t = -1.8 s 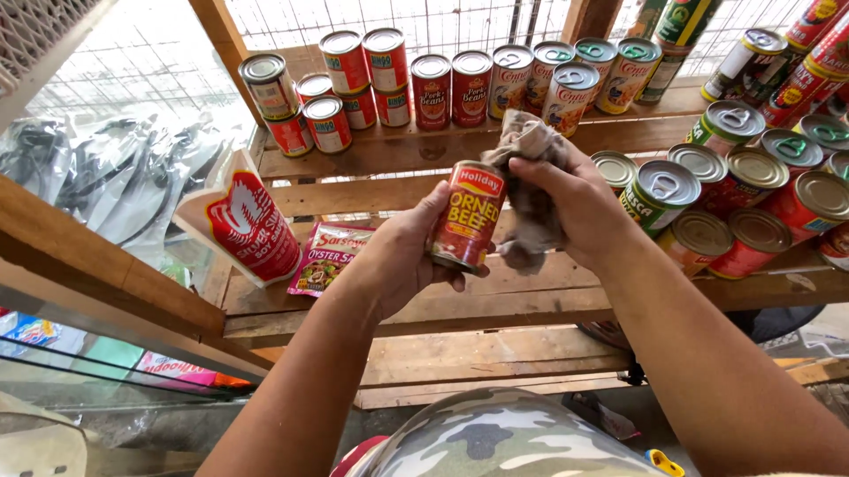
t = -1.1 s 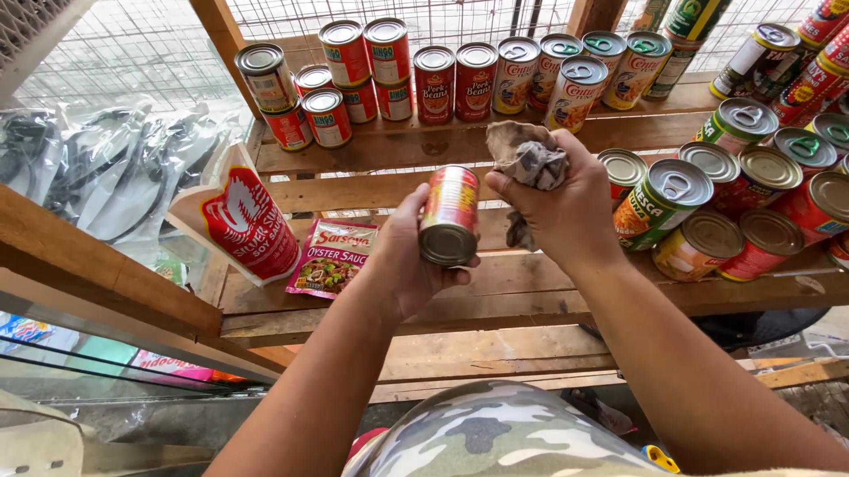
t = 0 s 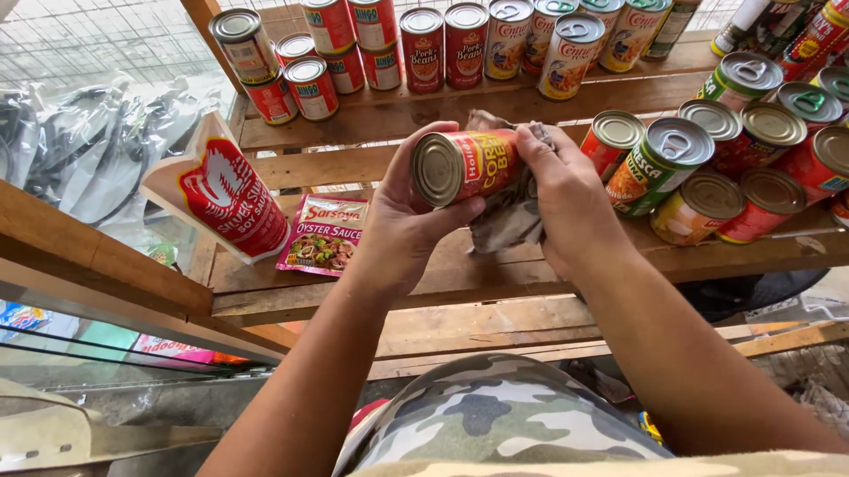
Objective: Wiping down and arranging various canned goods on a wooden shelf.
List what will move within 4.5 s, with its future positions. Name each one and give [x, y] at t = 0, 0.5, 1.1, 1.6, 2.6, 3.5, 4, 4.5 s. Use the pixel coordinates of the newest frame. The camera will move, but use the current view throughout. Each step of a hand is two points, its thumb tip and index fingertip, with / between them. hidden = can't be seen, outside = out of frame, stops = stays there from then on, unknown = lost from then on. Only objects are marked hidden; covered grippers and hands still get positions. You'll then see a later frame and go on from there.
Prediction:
Holiday corned beef can: [467, 166] [435, 157] [360, 89] [382, 97] [367, 93] [351, 100] stops
crumpled grey cleaning rag: [511, 199] [514, 205] [491, 211] [491, 211] [495, 201] [507, 226] stops
Century Tuna can with silver lid: [507, 38] [507, 38] [507, 38] [507, 38] [507, 38] [499, 44] [501, 51] [505, 68]
left hand: [480, 210]/[455, 128] [458, 182]/[434, 133] [397, 87]/[332, 82] [413, 114]/[350, 97] [391, 122]/[336, 93] [511, 187]/[491, 174] stops
right hand: [529, 129]/[506, 139] [484, 178]/[506, 179] [472, 212]/[490, 195] [471, 209]/[490, 194] [477, 210]/[497, 176] [497, 30]/[506, 15] [512, 60]/[517, 49] [510, 96]/[510, 83]

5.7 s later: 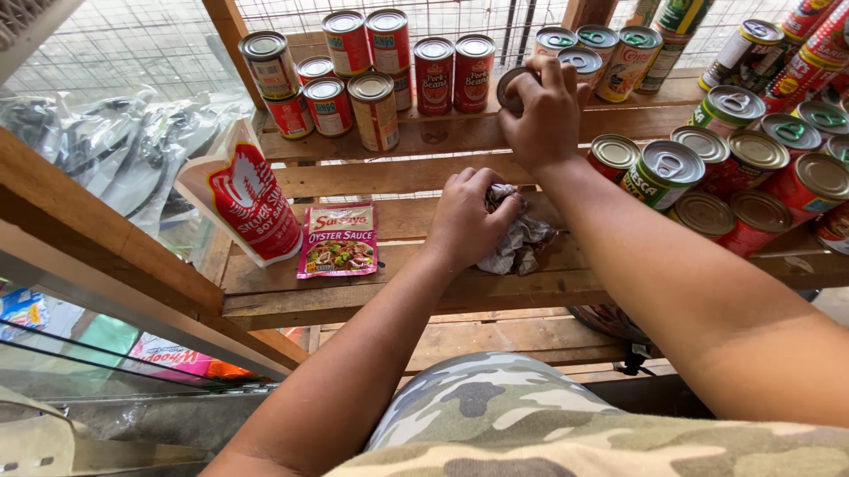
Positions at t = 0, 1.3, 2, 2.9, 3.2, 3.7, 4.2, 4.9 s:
Century Tuna can with silver lid: [520, 87] [507, 70] stops
Century Tuna can with silver lid: [578, 72] [578, 72] [533, 27] outside stops
Century Tuna can with green lid: [594, 45] [594, 45] [594, 45] [594, 45] [594, 45] [594, 45] [594, 45] [580, 68]
right hand: [504, 112]/[511, 95] [562, 83]/[586, 40] [529, 7]/outside [511, 17]/outside [508, 17]/outside [510, 42]/[545, 2] [506, 38]/[534, 20] [568, 45]/[574, 38]

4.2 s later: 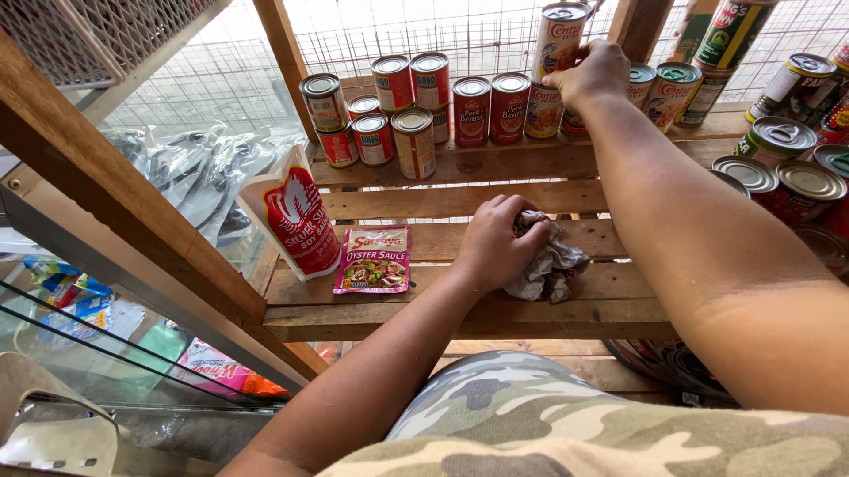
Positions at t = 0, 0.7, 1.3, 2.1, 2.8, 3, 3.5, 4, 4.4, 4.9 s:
Century Tuna can with green lid: [635, 87] [620, 107] [620, 102] [630, 50] [608, 42] stops
Century Tuna can with green lid: [670, 94] [670, 94] [670, 94] [670, 94] [670, 94] [670, 94] [670, 94] [670, 94] [653, 97] [616, 99]
right hand: [546, 79]/[574, 63] [607, 85]/[614, 79] [632, 87]/[647, 86] [634, 25]/[655, 26] [621, 21]/[638, 14] [608, 23]/[625, 21] [605, 22]/[622, 20] [671, 60]/[687, 55] [654, 94]/[676, 96] [623, 92]/[636, 90]

